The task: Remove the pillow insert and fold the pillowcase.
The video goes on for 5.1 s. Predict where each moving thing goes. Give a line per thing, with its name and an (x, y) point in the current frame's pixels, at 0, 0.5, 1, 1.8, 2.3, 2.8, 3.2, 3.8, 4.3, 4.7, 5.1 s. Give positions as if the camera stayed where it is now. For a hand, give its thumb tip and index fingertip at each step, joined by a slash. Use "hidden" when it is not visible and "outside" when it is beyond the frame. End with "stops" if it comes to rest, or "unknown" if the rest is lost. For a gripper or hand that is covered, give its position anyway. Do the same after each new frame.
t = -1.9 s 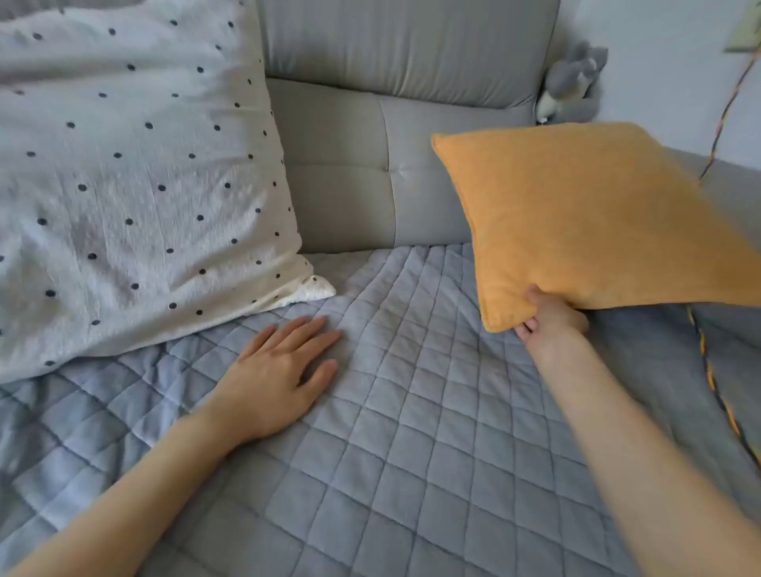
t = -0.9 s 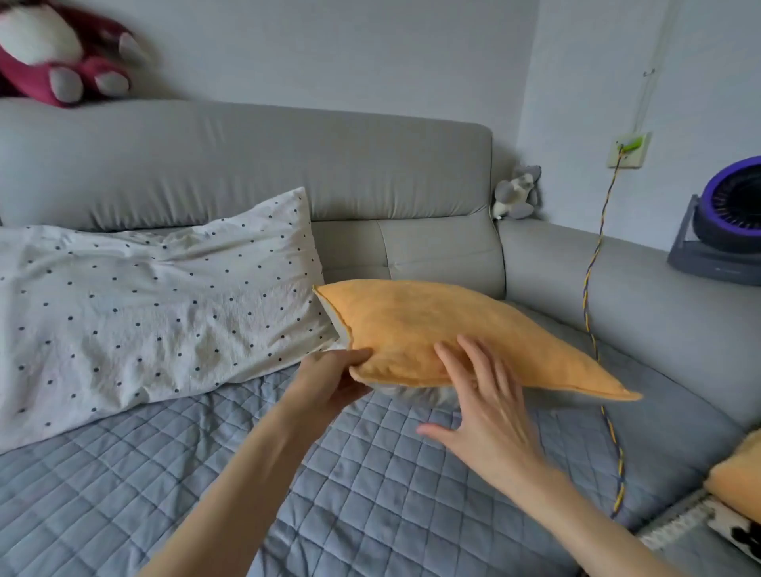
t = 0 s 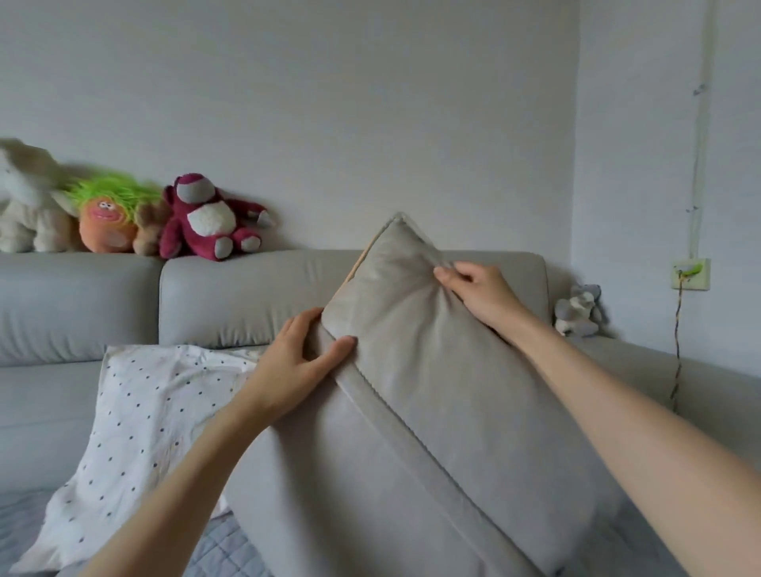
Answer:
orange and grey zippered pillowcase: (422, 422) (391, 564) outside (399, 569) outside outside outside (416, 520) (424, 564) (430, 572) (445, 561)
white pillow insert: hidden hidden hidden hidden hidden hidden hidden (426, 417) (412, 464) (432, 453) (409, 471)
left hand: (355, 336)/(334, 307) (344, 478)/(340, 454) (388, 568)/(365, 492) outside outside (394, 468)/(394, 468) (384, 445)/(383, 446) (336, 392)/(333, 397) (296, 500)/(300, 506) (299, 527)/(304, 541) (289, 534)/(295, 551)
right hand: (436, 266)/(449, 288) (407, 503)/(399, 474) (472, 508)/(478, 529) outside outside outside (394, 494)/(417, 461) (452, 402)/(431, 397) (449, 439)/(422, 432) (371, 481)/(370, 467) (340, 534)/(350, 530)

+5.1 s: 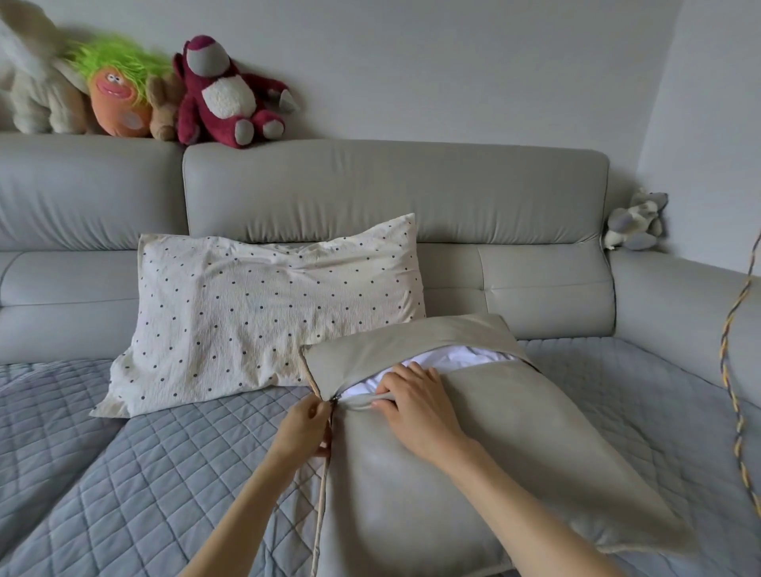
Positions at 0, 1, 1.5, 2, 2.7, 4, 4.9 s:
orange and grey zippered pillowcase: (470, 440) (473, 445) (483, 446) (488, 475) (483, 501) (488, 491) (489, 413)
white pillow insert: (440, 362) (424, 385) (471, 391) (441, 403) (488, 409) (435, 377) (405, 486)
left hand: (322, 407)/(328, 420) (361, 368)/(371, 370) (384, 369)/(368, 379) (353, 336)/(331, 351) (376, 351)/(354, 372) (353, 347)/(342, 380) (370, 416)/(331, 422)
right hand: (371, 410)/(380, 407) (368, 383)/(392, 376) (374, 397)/(384, 403) (400, 433)/(431, 454) (390, 387)/(410, 365) (450, 342)/(495, 376) (451, 496)/(466, 522)

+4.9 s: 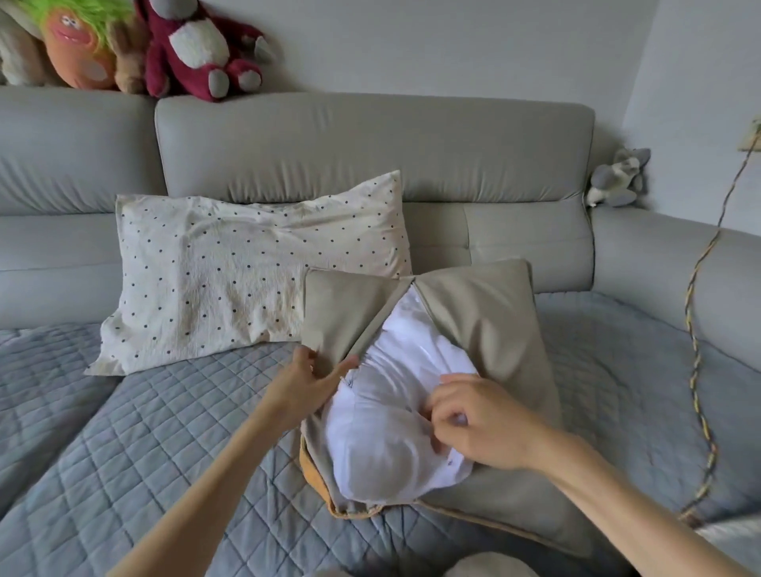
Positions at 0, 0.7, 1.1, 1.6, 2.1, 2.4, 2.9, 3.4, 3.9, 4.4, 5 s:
orange and grey zippered pillowcase: (470, 351) (383, 421) (371, 415) (421, 426) (417, 443) (407, 450) (404, 427) (408, 441) (390, 449) (400, 436) (439, 425)
white pillow insert: (392, 410) (432, 417) (461, 425) (564, 385) (583, 390) (555, 400) (565, 399) (572, 404) (565, 411) (603, 415) (613, 383)
left hand: (359, 356)/(322, 366) (345, 364)/(335, 409) (311, 357)/(317, 387) (387, 338)/(384, 383) (377, 353)/(373, 398) (365, 346)/(360, 372) (364, 328)/(359, 352) (374, 278)/(325, 273) (309, 311)/(315, 331) (311, 333)/(317, 345) (366, 309)/(362, 325)
right hand: (433, 415)/(447, 439) (407, 414)/(418, 392) (506, 452)/(537, 456) (576, 344)/(542, 268) (427, 361)/(472, 366) (392, 376)/(445, 391) (484, 374)/(531, 412) (480, 373)/(492, 369) (401, 366)/(441, 376) (479, 371)/(522, 402) (479, 302)/(502, 302)

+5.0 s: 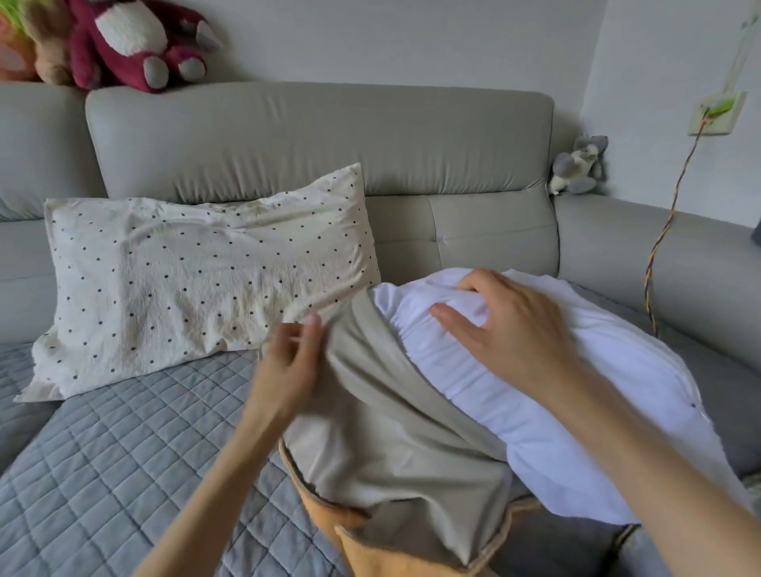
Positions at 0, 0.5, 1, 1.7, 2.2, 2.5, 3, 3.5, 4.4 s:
orange and grey zippered pillowcase: (398, 434) (421, 425) (483, 388) (362, 393) (308, 321) (319, 339) (326, 327) (320, 337) (348, 339)
white pillow insert: (571, 381) (609, 359) (601, 306) (419, 299) (446, 363) (475, 404) (466, 411) (476, 411) (513, 468)
left hand: (315, 315)/(315, 332) (345, 303)/(347, 325) (410, 330)/(396, 365) (330, 402)/(355, 395) (336, 356)/(331, 338) (285, 340)/(276, 362) (233, 294)/(244, 321) (243, 309)/(259, 336) (215, 298)/(234, 324)
right hand: (431, 302)/(457, 299) (405, 293)/(442, 328) (529, 194)/(533, 225) (383, 274)/(416, 297) (363, 300)/(377, 303) (349, 418)/(397, 386) (419, 400)/(448, 422) (456, 390)/(473, 375) (349, 443)/(381, 460)

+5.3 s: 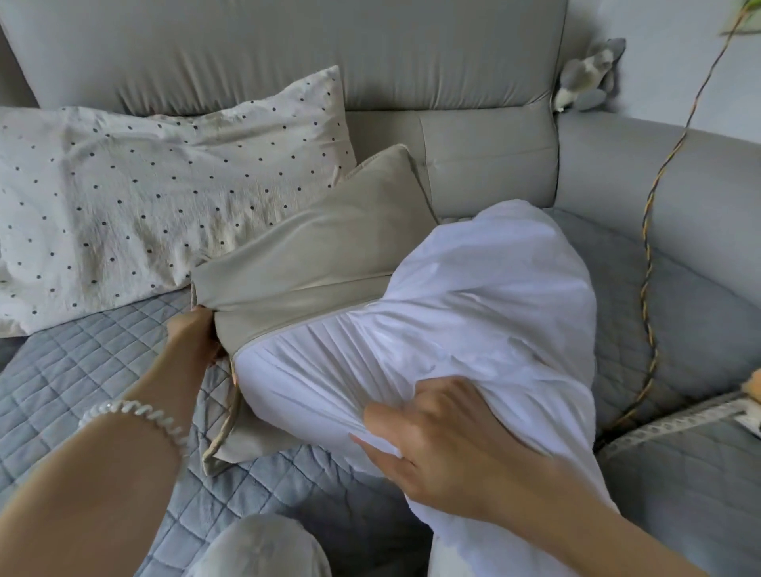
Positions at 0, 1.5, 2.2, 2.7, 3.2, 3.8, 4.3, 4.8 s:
orange and grey zippered pillowcase: (315, 274) hidden hidden hidden hidden outside outside (229, 374)
white pillow insert: (458, 363) (526, 341) (517, 220) (485, 238) (448, 208) (443, 274) (427, 314) (449, 285)
left hand: (205, 303)/(210, 304) (328, 274)/(308, 259) (328, 191)/(323, 224) (252, 180)/(261, 204) (193, 44)/(217, 72) (318, 201)/(286, 216) (244, 205)/(246, 229) (213, 299)/(217, 305)
right hand: (361, 438)/(400, 439) (389, 281)/(433, 320) (516, 76)/(527, 113) (479, 81)/(498, 114) (338, 102)/(363, 82) (330, 261)/(378, 244) (316, 284)/(367, 274) (472, 208)/(516, 238)

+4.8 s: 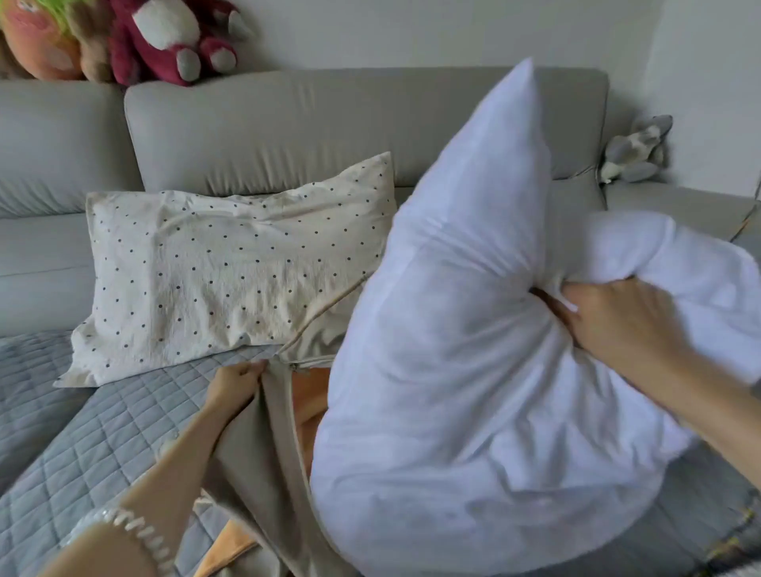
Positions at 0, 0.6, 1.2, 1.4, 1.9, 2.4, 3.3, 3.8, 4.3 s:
orange and grey zippered pillowcase: (274, 458) (374, 399) (374, 399) (374, 399) (374, 399) (249, 507) (240, 465) (231, 538) (218, 525)
white pillow insert: (499, 369) (452, 323) (519, 265) (529, 251) (441, 279) stops
left hand: (262, 364)/(265, 370) (323, 319)/(322, 299) (449, 202)/(442, 161) (461, 151)/(503, 102) (320, 363)/(327, 358) (245, 440)/(222, 427) (156, 491)/(122, 540) (178, 504)/(155, 527) (217, 430)/(221, 448)
right hand: (523, 292)/(571, 322) (437, 312)/(449, 261) (562, 231)/(558, 207) (566, 229)/(581, 195) (417, 341)/(412, 324) (421, 419)/(426, 428) (404, 387)/(407, 406) (439, 405)/(486, 390) (266, 432)/(264, 436)

